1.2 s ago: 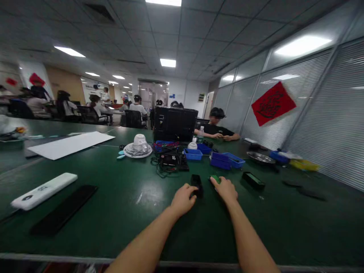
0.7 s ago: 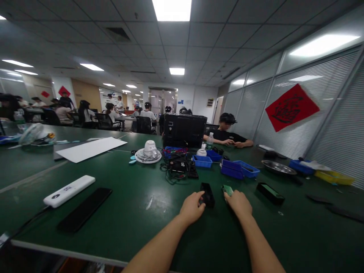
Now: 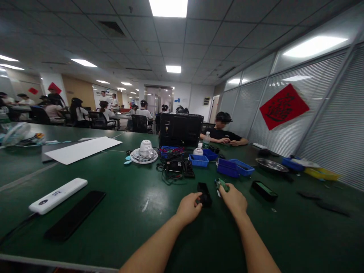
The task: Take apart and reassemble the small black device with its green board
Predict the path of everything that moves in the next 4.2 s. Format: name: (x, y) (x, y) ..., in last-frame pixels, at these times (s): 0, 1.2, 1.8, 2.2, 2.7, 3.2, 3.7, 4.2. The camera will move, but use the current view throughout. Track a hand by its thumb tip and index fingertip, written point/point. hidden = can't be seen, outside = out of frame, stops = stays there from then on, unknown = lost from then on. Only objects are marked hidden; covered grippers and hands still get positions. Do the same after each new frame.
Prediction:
green circuit board: (222, 187) (205, 189) (204, 189) (203, 189) (205, 193) (204, 192) (204, 192) (199, 193)
left hand: (200, 206)/(203, 194) (201, 207)/(203, 199) (201, 208)/(203, 202) (201, 207)/(202, 205) (201, 207)/(203, 198) (201, 206)/(202, 197) (200, 207)/(202, 198) (199, 202)/(196, 187)
right hand: (222, 186)/(226, 186) (205, 190)/(208, 187) (202, 191)/(207, 189) (200, 193)/(207, 187) (213, 188)/(210, 187) (207, 195)/(206, 191) (207, 196)/(206, 196) (205, 192)/(201, 188)

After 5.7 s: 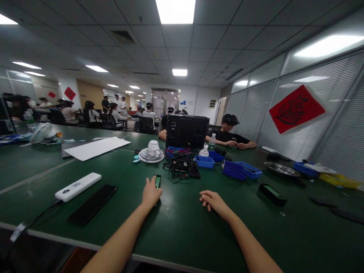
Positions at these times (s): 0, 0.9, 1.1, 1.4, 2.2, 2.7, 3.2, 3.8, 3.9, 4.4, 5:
small black plastic case: (158, 184) (141, 180) (141, 179) (141, 179) (165, 187) (191, 189) (201, 189) (226, 192) (226, 192) (228, 192) (236, 190)
green circuit board: (158, 182) (141, 178) (141, 178) (141, 178) (165, 186) (191, 188) hidden hidden hidden hidden hidden
left hand: (158, 189)/(155, 176) (146, 181)/(137, 172) (143, 182)/(136, 172) (143, 181)/(135, 171) (168, 191)/(159, 179) (194, 192)/(187, 183) (194, 190)/(192, 185) stops
right hand: (202, 195)/(199, 194) (196, 199)/(195, 197) (195, 195)/(193, 194) (197, 193)/(195, 196) (197, 192)/(195, 196) (202, 186)/(199, 188) (202, 194)/(201, 185) (231, 186)/(232, 186) (229, 185)/(232, 185) (228, 188)/(231, 187) (233, 192)/(240, 195)

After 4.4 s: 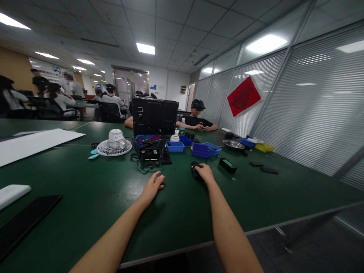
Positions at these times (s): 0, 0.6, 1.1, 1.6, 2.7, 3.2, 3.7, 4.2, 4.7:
small black plastic case: (196, 171) (202, 168) (190, 160) (186, 169) (183, 171) stops
green circuit board: hidden hidden hidden (205, 173) (201, 169) (199, 171) (197, 169) (193, 171) (196, 163)
right hand: (196, 167)/(198, 166) (199, 170)/(205, 171) (190, 165)/(196, 161) (187, 173)/(190, 166) (200, 169)/(205, 171) (206, 164)/(209, 167) (195, 171)/(201, 170) (193, 168)/(197, 170) (196, 164)/(200, 162)

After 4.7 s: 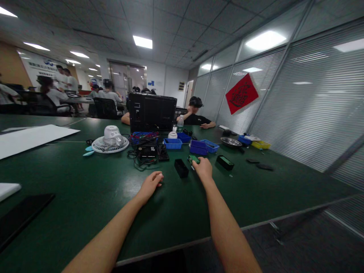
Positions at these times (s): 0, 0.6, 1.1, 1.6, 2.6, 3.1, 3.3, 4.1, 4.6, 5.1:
small black plastic case: (181, 168) (181, 168) (179, 172) (179, 172) (175, 174) (173, 172) (173, 172) (173, 170) (187, 166) (194, 165)
green circuit board: (194, 161) (182, 160) (179, 163) (178, 161) (177, 166) (176, 166) (176, 167) (175, 170) (188, 165) (195, 164)
left hand: (163, 174)/(163, 173) (172, 187)/(173, 181) (180, 180)/(176, 168) (179, 180)/(180, 180) (179, 182)/(176, 176) (178, 181)/(175, 173) (177, 180)/(176, 174) (168, 178)/(168, 169) (167, 177)/(164, 168) (165, 176)/(163, 167)
right hand: (194, 161)/(198, 159) (182, 161)/(185, 160) (183, 162)/(185, 164) (182, 161)/(184, 162) (178, 167)/(181, 166) (176, 169)/(179, 167) (175, 171)/(179, 168) (173, 176)/(177, 165) (187, 172)/(192, 164) (192, 170)/(199, 165)

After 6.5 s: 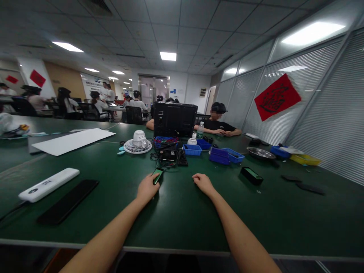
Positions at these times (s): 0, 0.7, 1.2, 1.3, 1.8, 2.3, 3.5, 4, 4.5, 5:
small black plastic case: (158, 177) (122, 169) (126, 171) (133, 172) (162, 178) (179, 180) (179, 180) (183, 177) (206, 177) (208, 177)
green circuit board: (157, 176) (121, 168) (125, 169) (131, 171) (161, 177) (178, 178) (180, 180) (184, 177) hidden hidden
left hand: (157, 183)/(159, 174) (124, 173)/(111, 165) (128, 175)/(119, 172) (134, 177)/(126, 173) (166, 186)/(158, 174) (180, 192)/(176, 174) (172, 186)/(177, 176) (173, 186)/(177, 174) (174, 186)/(178, 177) (175, 186)/(178, 177)
right hand: (196, 180)/(192, 178) (195, 180)/(191, 179) (194, 180)/(191, 181) (194, 180)/(191, 181) (193, 180)/(189, 180) (185, 175)/(183, 177) (176, 184)/(177, 175) (181, 183)/(183, 177) (210, 177)/(210, 179) (206, 176)/(211, 173)

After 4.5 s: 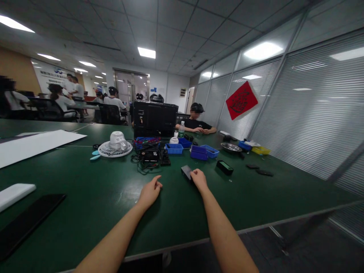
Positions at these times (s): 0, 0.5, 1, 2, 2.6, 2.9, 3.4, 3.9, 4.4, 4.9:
small black plastic case: (187, 173) (189, 173) (193, 173) (200, 173) (185, 167) (178, 174) (173, 177) stops
green circuit board: hidden hidden hidden hidden (201, 175) (201, 175) (201, 175) (195, 173) (188, 175) (193, 174)
left hand: (158, 186)/(161, 176) (158, 186)/(161, 176) (159, 186)/(161, 177) (159, 186)/(161, 177) (164, 186)/(165, 177) (176, 185)/(177, 178) (172, 186)/(172, 178) (173, 185)/(175, 181) (174, 185)/(175, 181) (176, 188)/(179, 183)

